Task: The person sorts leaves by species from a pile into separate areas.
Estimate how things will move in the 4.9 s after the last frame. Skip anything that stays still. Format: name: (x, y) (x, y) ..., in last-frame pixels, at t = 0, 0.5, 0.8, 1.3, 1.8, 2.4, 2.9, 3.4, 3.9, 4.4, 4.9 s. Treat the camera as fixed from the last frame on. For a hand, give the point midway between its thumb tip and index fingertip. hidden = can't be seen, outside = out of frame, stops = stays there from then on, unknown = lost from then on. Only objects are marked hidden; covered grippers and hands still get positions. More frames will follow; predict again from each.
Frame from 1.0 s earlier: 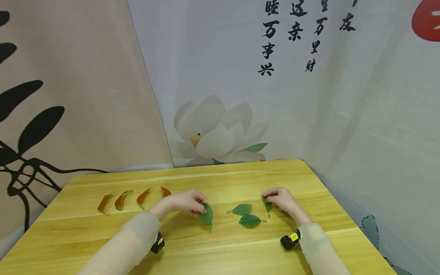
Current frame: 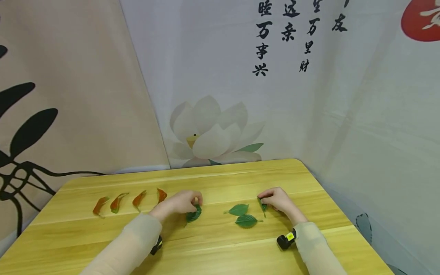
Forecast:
oval green leaf: (194, 213) (195, 200) (197, 196) (202, 197) (206, 194) stops
narrow green leaf: (263, 205) (263, 205) (263, 204) (263, 204) (263, 203) (260, 203) (260, 203) (249, 192) (226, 187) (220, 194) (218, 194)
left hand: (194, 207) (194, 196) (195, 192) (199, 194) (205, 194) stops
right hand: (255, 199) (256, 198) (255, 198) (256, 197) (256, 196) (254, 198) (254, 199) (243, 189) (221, 185) (215, 191) (214, 194)

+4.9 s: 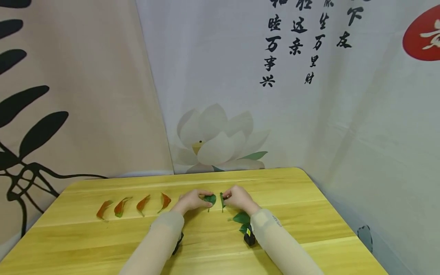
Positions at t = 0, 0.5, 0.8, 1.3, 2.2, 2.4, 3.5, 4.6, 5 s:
broad dark green leaf: (244, 228) (244, 228) (244, 228) (244, 228) (244, 228) (244, 228) (251, 228) (260, 227) (262, 225)
left hand: (209, 199) (209, 198) (209, 198) (209, 198) (220, 195) (231, 203) (244, 217) (247, 219) (247, 224)
right hand: (219, 200) (221, 199) (220, 199) (221, 197) (233, 195) (243, 204) (250, 224) (257, 227) (259, 225)

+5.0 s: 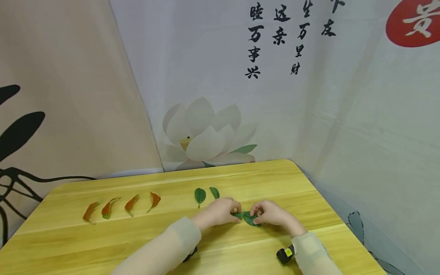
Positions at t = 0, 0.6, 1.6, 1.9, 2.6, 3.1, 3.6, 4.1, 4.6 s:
pointed green leaf: (238, 215) (233, 214) (232, 210) (228, 200) (232, 187) (229, 189) stops
broad dark green leaf: (251, 219) (251, 219) (251, 218) (250, 218) (251, 218) (251, 218) (251, 218) (252, 216) (254, 206)
left hand: (236, 219) (234, 208) (233, 207) (228, 200) (230, 186) (227, 189) stops
right hand: (248, 219) (248, 218) (247, 218) (247, 218) (248, 218) (248, 218) (248, 218) (247, 214) (249, 204)

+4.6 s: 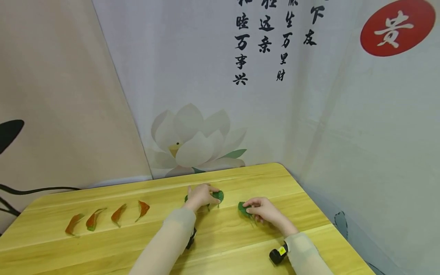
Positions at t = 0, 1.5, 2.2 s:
broad dark green leaf: (245, 209) (233, 194) (233, 193)
right hand: (240, 208) (228, 194) (228, 191)

